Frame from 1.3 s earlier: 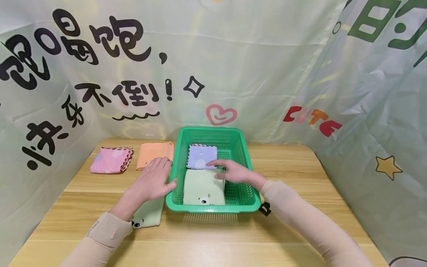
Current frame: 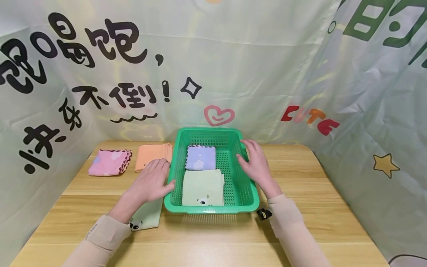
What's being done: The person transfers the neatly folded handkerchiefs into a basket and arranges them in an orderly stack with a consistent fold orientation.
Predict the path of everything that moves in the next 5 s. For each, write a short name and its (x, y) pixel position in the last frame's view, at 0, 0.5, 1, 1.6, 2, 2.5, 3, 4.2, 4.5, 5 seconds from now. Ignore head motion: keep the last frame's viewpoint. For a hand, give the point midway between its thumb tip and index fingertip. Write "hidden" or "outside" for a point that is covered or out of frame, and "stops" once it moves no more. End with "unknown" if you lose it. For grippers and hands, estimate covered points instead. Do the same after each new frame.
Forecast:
light green panda handkerchief: (143, 211) (143, 211) (143, 211) (143, 211) (143, 211) (143, 211) (143, 211) (141, 205) (140, 203) (138, 191)
left hand: (173, 177) (173, 177) (174, 176) (165, 170) (149, 173) (139, 185) (136, 192) (139, 187) (140, 183) (136, 171)
right hand: (243, 148) (248, 151) (248, 156) stops

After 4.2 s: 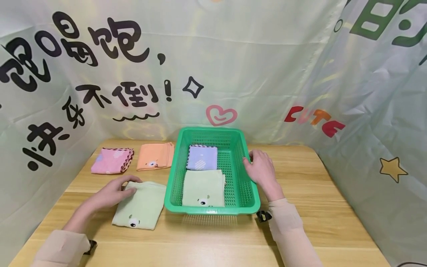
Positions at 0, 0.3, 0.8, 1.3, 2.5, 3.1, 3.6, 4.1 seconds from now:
light green panda handkerchief: (140, 205) (140, 202) (137, 191) (137, 169) (197, 149) (204, 148) (206, 152) (205, 153)
left hand: (140, 186) (141, 182) (137, 170) (134, 149) (191, 133) (200, 135) (204, 139) (204, 141)

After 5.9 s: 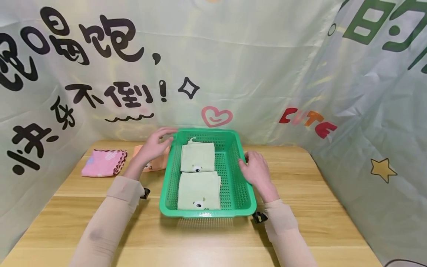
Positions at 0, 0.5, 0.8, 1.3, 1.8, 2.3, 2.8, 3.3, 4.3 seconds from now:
left hand: (178, 134) (147, 139) (140, 146) (138, 156) (139, 162) (141, 163) (142, 162) (141, 158) (139, 150)

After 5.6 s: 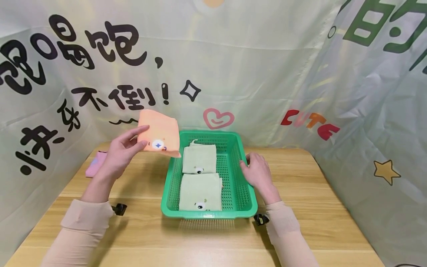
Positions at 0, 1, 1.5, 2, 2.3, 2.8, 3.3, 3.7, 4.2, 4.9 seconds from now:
orange bear handkerchief: (159, 134) (198, 154) (209, 172) (204, 177) (202, 179) (199, 184) (198, 185) stops
left hand: (150, 135) (190, 155) (204, 171) (201, 179) (198, 182) (190, 189) (188, 188) (188, 189) (184, 173) (153, 151)

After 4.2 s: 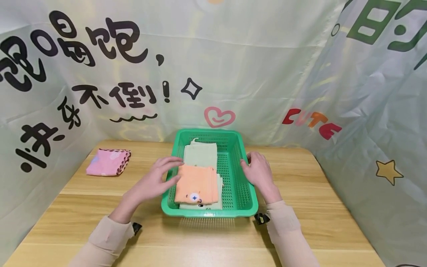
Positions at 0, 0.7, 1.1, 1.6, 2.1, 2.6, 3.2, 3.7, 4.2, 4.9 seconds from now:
pink handkerchief with checkered trim: (109, 162) (109, 162) (109, 162) (109, 162) (109, 162) (112, 162) (112, 162) (112, 163) (114, 164) (120, 159)
left hand: (185, 172) (154, 149) (132, 145) (111, 147) (108, 153) (105, 161) (107, 162) (109, 164) (110, 163) (118, 156)

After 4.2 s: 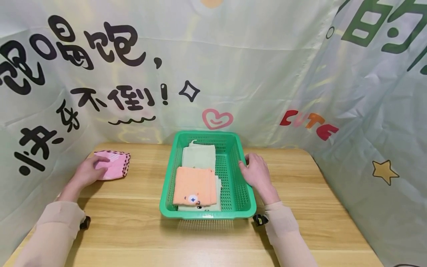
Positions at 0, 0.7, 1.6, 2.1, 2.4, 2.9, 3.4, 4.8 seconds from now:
pink handkerchief with checkered trim: (111, 165) (116, 160) (135, 148) (153, 142) (167, 141) (187, 144) (201, 148) (200, 154)
left hand: (109, 165) (116, 158) (132, 145) (148, 140) (161, 140) (183, 142) (200, 145) (195, 157)

